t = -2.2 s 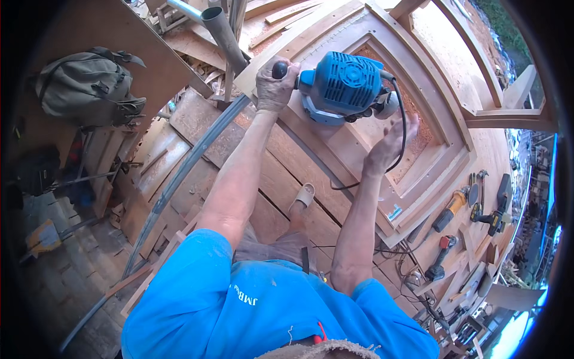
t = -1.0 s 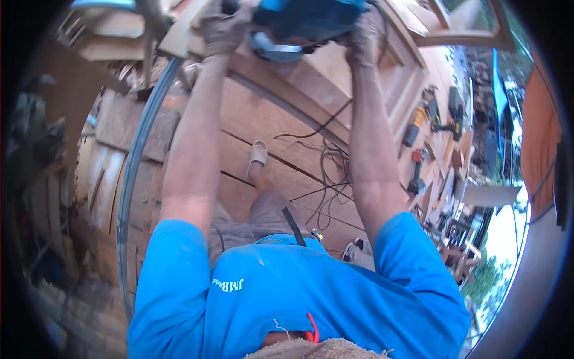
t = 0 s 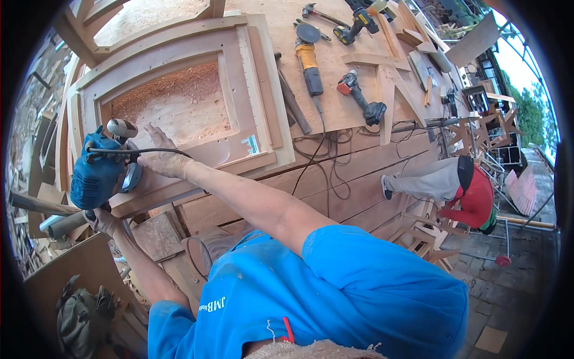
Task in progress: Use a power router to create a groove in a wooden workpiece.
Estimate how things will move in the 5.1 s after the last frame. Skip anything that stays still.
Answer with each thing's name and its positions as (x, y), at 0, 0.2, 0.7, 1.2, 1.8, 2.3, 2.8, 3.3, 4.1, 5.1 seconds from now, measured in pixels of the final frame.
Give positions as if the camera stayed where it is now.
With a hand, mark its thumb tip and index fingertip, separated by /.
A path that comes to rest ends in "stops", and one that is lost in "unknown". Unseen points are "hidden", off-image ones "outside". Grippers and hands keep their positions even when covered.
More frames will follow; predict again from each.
blue power router: (104, 172) (104, 174) (121, 163) (107, 170) (105, 170) (98, 163) (98, 165) stops
black router cord with plug: (170, 151) (170, 151) (170, 151) (170, 151) (170, 151) (239, 173) (252, 221) (264, 234) (269, 232) (260, 244)
left hand: (92, 197)/(92, 198) (93, 199)/(93, 196) (102, 196)/(99, 199) (92, 194)/(93, 198) (90, 188)/(91, 195) (84, 183)/(80, 186) (79, 180)/(70, 175) (265, 259)/(265, 247) (215, 78)/(213, 94) (254, 138)/(248, 139)
right hand: (141, 163)/(151, 126) (124, 139)/(134, 110) (121, 118)/(123, 116) (102, 132)/(118, 129) (112, 155)/(125, 117) (264, 181)/(260, 163) (295, 218)/(287, 219) (298, 231)/(297, 232) (306, 283)/(302, 285) (293, 313)/(293, 307)

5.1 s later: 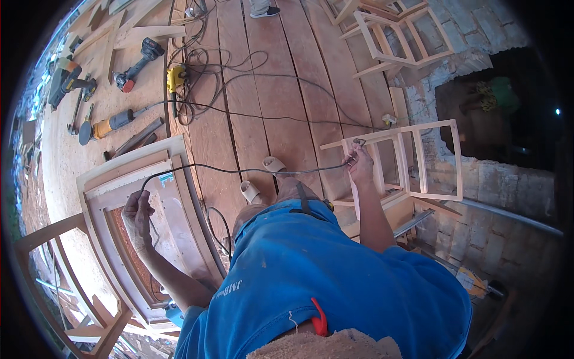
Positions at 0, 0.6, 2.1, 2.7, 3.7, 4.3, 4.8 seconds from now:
black router cord with plug: (265, 171) (248, 171) (194, 14) (213, 6) outside outside outside
left hand: (145, 191)/(149, 194) (177, 192)/(173, 192) (194, 20)/(192, 16) (211, 23)/(214, 23) outside/(111, 7) (141, 23)/(137, 29) (163, 16)/(160, 22)
right hand: (360, 147)/(354, 145) (347, 137)/(344, 136) (229, 37)/(223, 51) outside outside outside outside

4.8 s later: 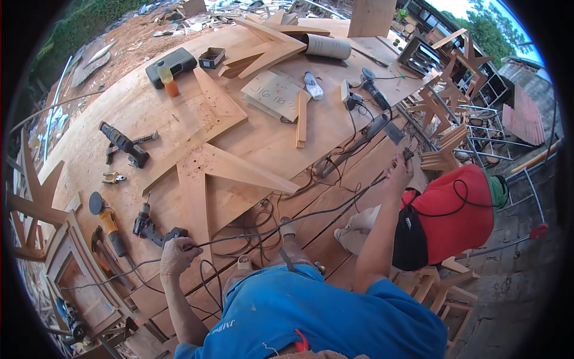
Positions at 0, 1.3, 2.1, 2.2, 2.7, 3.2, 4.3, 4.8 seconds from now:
black router cord with plug: (309, 215) (342, 152) (346, 156) (346, 157) (346, 153) (343, 111) (342, 131) (339, 138)
left hand: (200, 252)/(195, 249) (346, 114)/(345, 116) (347, 96)/(341, 98) (347, 96)/(341, 97) (343, 96)/(336, 96) (342, 99)/(336, 97) (337, 96)/(334, 97) (343, 99)/(335, 101)
right hand: (402, 151)/(399, 154) (343, 148)/(341, 151) (345, 155)/(342, 158) (344, 156)/(341, 158) (343, 151)/(341, 154) (340, 109)/(337, 113) (340, 129)/(338, 132) (336, 136)/(334, 142)

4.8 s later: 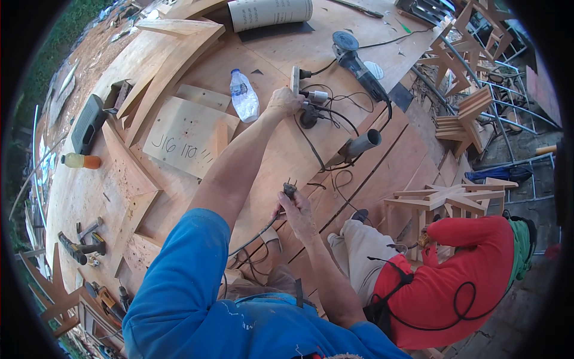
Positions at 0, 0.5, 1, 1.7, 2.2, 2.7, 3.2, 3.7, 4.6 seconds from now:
black router cord with plug: (284, 199) (284, 204) (286, 203) (247, 188) stops
cream power strip with adapters: (295, 85) (313, 86) (327, 91) (306, 96) (313, 93) (311, 90) (317, 95) (307, 96) (304, 93)
left hand: (302, 98)/(292, 102) (320, 94)/(314, 98) (341, 97)/(333, 99) (317, 99)/(310, 103) (324, 95)/(320, 101) (317, 88)/(319, 96) (332, 97)/(327, 100) (322, 100)/(317, 100) (318, 111)/(303, 88)
right hand: (281, 193)/(280, 200) (283, 196)/(282, 202) (286, 198)/(285, 204) (288, 161)/(292, 161) (332, 115)/(334, 107) (328, 108)/(329, 102) (360, 117)/(364, 114) (360, 123)/(360, 121) (325, 86)/(324, 77)

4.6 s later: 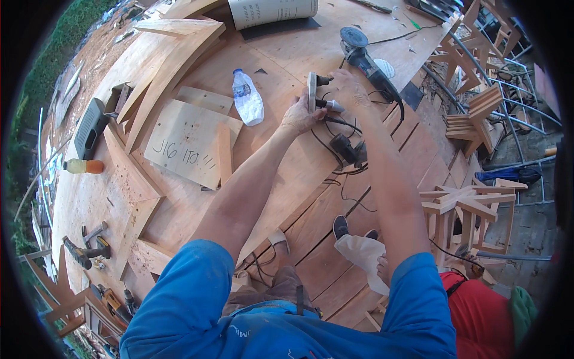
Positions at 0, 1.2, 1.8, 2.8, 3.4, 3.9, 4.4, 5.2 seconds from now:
black router cord with plug: (253, 194) (253, 194) (253, 194) (253, 194) (253, 194) (253, 194) (253, 194) (245, 216)
cream power strip with adapters: (311, 93) (315, 96) (313, 106) stops
white power strip: hidden hidden hidden hidden (314, 206) (290, 238) (234, 203) (268, 178)
left hand: (327, 113)/(310, 87) (316, 103)/(297, 93) (248, 179)/(236, 157) (257, 291)/(257, 275) (253, 293)/(254, 277) (225, 298)/(225, 282) (215, 219)/(229, 208) (270, 181)/(248, 183)
right hand: (334, 85)/(332, 76) (335, 197)/(336, 187) (310, 274)/(311, 275) (299, 187)/(304, 182) (303, 211)/(304, 211) (279, 236)/(278, 236) (217, 203)/(222, 215) (245, 201)/(260, 190)

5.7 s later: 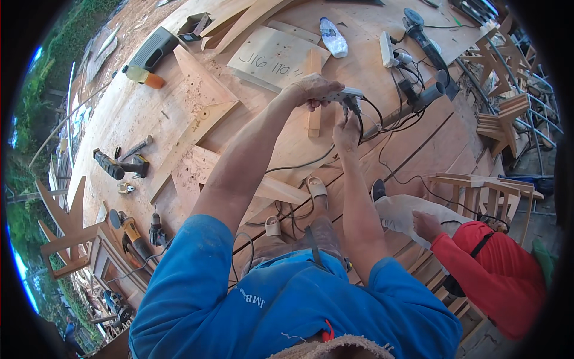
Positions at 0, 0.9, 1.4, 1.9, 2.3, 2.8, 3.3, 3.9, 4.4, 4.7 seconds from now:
black router cord with plug: (334, 145) (333, 148) (333, 163) (329, 143) (331, 153) (277, 120) (251, 135) (230, 154) (251, 162) (253, 169)
white power strip: (343, 93) (332, 114) (334, 114) (338, 121) (344, 120) (308, 61) (238, 66) (225, 94) stops
short wooden stick: (314, 81) (314, 81) (314, 81) (314, 81) (311, 86) (274, 100) (289, 88) stops
left hand: (344, 88)/(329, 102) (335, 109)/(328, 123) (333, 110)/(327, 127) (325, 105)/(309, 115) (313, 121)/(304, 116) (271, 110)/(260, 104) (248, 135)/(253, 144) (222, 174)/(226, 176) (246, 200)/(237, 183) (249, 205)/(240, 192)
right hand: (340, 117)/(343, 113) (333, 131)/(327, 142) (326, 126)/(324, 136) (323, 133)/(322, 137) (325, 128)/(323, 135) (280, 60)/(281, 71) (224, 80)/(228, 84) (230, 132)/(235, 114) (253, 151)/(259, 132) (231, 149)/(232, 143)

